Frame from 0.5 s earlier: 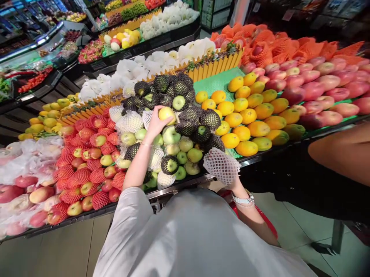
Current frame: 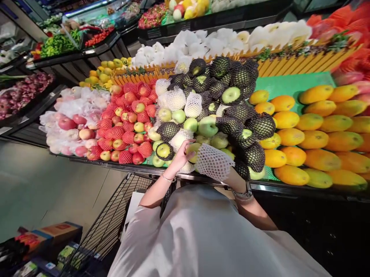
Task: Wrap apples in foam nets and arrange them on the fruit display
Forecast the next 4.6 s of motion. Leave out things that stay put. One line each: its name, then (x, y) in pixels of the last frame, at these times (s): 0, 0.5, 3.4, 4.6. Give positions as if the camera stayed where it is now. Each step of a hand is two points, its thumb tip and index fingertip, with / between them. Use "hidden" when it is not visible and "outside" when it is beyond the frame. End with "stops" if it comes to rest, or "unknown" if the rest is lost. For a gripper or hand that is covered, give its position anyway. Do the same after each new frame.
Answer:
white foam net: hidden (196, 160) (186, 167) (182, 167)
yellow apple: (194, 152) (184, 158) (183, 167) (180, 168)
left hand: (197, 151)/(196, 142) (186, 158)/(185, 151) (199, 178)/(196, 161) (174, 159)/(180, 160)

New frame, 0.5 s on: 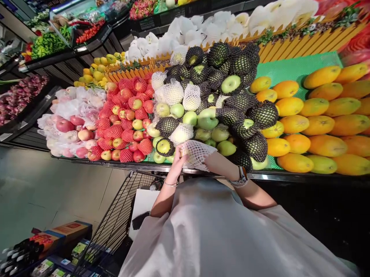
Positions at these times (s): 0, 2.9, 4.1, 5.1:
white foam net: (197, 155) (188, 162) (184, 163) (215, 101)
yellow apple: (185, 153) (184, 162) (181, 163) (215, 101)
left hand: (187, 153)/(186, 146) (201, 173)/(197, 155) (174, 155)/(181, 155) (212, 102)/(213, 93)
right hand: (194, 161)/(187, 153) (191, 165)/(186, 164) (187, 169)/(181, 161) (243, 164)/(237, 165)

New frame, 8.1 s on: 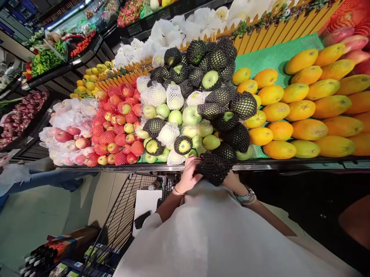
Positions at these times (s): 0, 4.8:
black foam net: (213, 167) (195, 145)
right hand: (208, 169)/(208, 168) (200, 147)/(195, 146)

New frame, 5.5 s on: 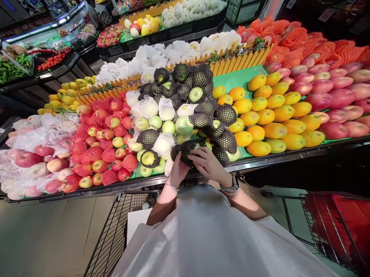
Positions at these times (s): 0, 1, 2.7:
black foam net: (188, 152) (204, 148) (181, 104)
green apple: (188, 152) (204, 148) (181, 104)
left hand: (180, 152)/(186, 149) (194, 153)/(190, 151) (153, 201)/(152, 201)
right hand: (195, 163)/(186, 159) (201, 155)/(204, 144) unknown

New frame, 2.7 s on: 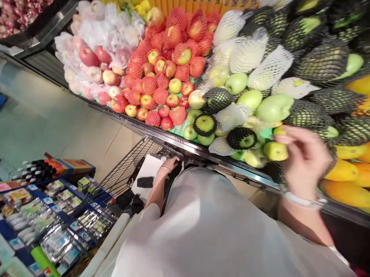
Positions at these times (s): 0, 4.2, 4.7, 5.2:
black foam net: hidden hidden (281, 135) (257, 128)
large green apple: (275, 108) (261, 123) (260, 124) (252, 127)
left hand: (182, 160)/(180, 159) (273, 102)/(273, 106) (266, 128)/(258, 114) (234, 111)/(247, 114)

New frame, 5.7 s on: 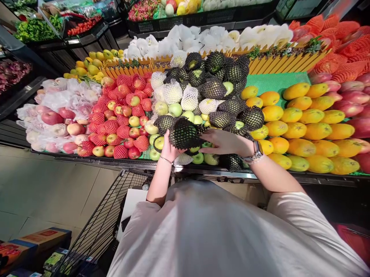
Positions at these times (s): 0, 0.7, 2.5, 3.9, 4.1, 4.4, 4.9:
black foam net: (186, 134) (185, 140) (188, 145) (211, 136) (206, 140) (199, 132) (219, 133)
large green apple: (184, 134) (183, 140) (188, 145) (209, 138) (206, 142) (199, 134) (218, 135)
left hand: (168, 128)/(184, 130) (166, 138)/(180, 135) (176, 143)/(183, 140) (199, 147)/(185, 127) (208, 152)/(192, 127) (200, 142)/(184, 126) (197, 138)/(200, 137)
right hand: (199, 151)/(203, 149) (198, 149)/(194, 152) (194, 143)/(191, 136) (223, 144)/(210, 139) (217, 138)/(205, 133) (205, 144)/(218, 120) (215, 141)/(229, 129)

